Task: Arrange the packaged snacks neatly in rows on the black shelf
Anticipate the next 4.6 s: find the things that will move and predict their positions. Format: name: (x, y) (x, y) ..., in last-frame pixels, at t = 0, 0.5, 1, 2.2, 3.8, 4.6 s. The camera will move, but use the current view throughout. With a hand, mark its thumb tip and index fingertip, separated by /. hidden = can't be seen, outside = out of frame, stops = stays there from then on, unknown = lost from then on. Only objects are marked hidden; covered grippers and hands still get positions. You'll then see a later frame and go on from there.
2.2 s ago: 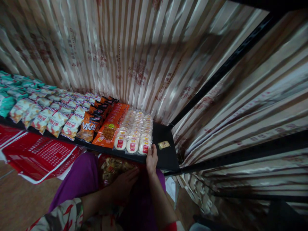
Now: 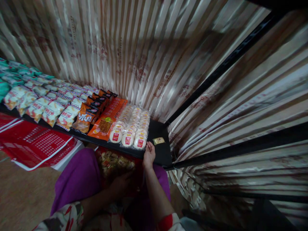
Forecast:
small yellow-orange snack packet: (159, 141) (159, 141) (160, 140) (149, 152) (155, 154) (157, 143)
left hand: (129, 188)/(135, 181) (124, 189)/(131, 182) (122, 185)/(130, 181) (129, 188)/(135, 185) (150, 163)/(157, 155) (156, 149)/(158, 145)
right hand: (147, 146)/(149, 143) (148, 146)/(149, 142) (155, 142)/(155, 137) (151, 161)/(151, 150) (159, 157)/(154, 154) (159, 148)/(158, 146)

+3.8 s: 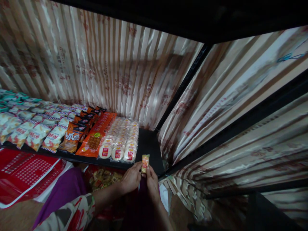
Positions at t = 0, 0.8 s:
small yellow-orange snack packet: (145, 164) (147, 152)
left hand: (139, 174)/(146, 164) (145, 159)/(147, 154)
right hand: (148, 167)/(144, 164) (148, 157)/(148, 155)

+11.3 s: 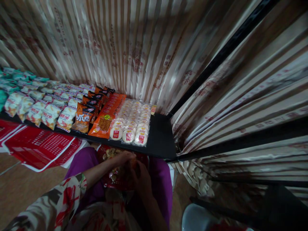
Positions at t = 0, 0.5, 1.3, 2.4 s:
small yellow-orange snack packet: (134, 164) (144, 157) (158, 146) (163, 136)
left hand: (135, 156)/(132, 161) (145, 151)/(142, 160) (153, 146)/(155, 148) (161, 139)/(161, 138)
right hand: (133, 169)/(135, 162) (142, 164)/(145, 158) (157, 151)/(158, 148) (161, 142)/(163, 137)

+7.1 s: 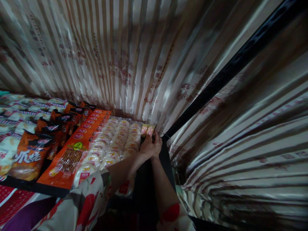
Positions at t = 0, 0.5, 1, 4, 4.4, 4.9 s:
right hand: (151, 140)/(154, 133) (157, 155)/(155, 147) (153, 193)/(150, 182) (99, 227)/(98, 224) outside/(97, 227) outside

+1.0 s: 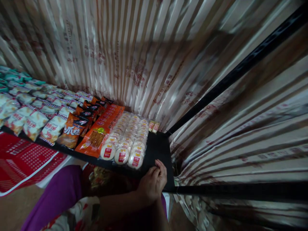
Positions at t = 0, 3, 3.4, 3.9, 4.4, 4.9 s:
small yellow-orange snack packet: hidden hidden (114, 188) (117, 191) (128, 192) (144, 183)
left hand: (158, 174)/(161, 164) (111, 189)/(116, 185) (111, 187)/(115, 183) (117, 184)/(119, 185) (128, 182)/(130, 184) (144, 176)/(146, 176)
right hand: (157, 169)/(155, 162) (117, 186)/(116, 185) (119, 188)/(116, 186) (124, 191)/(120, 187) (133, 195)/(131, 189) (141, 194)/(147, 184)

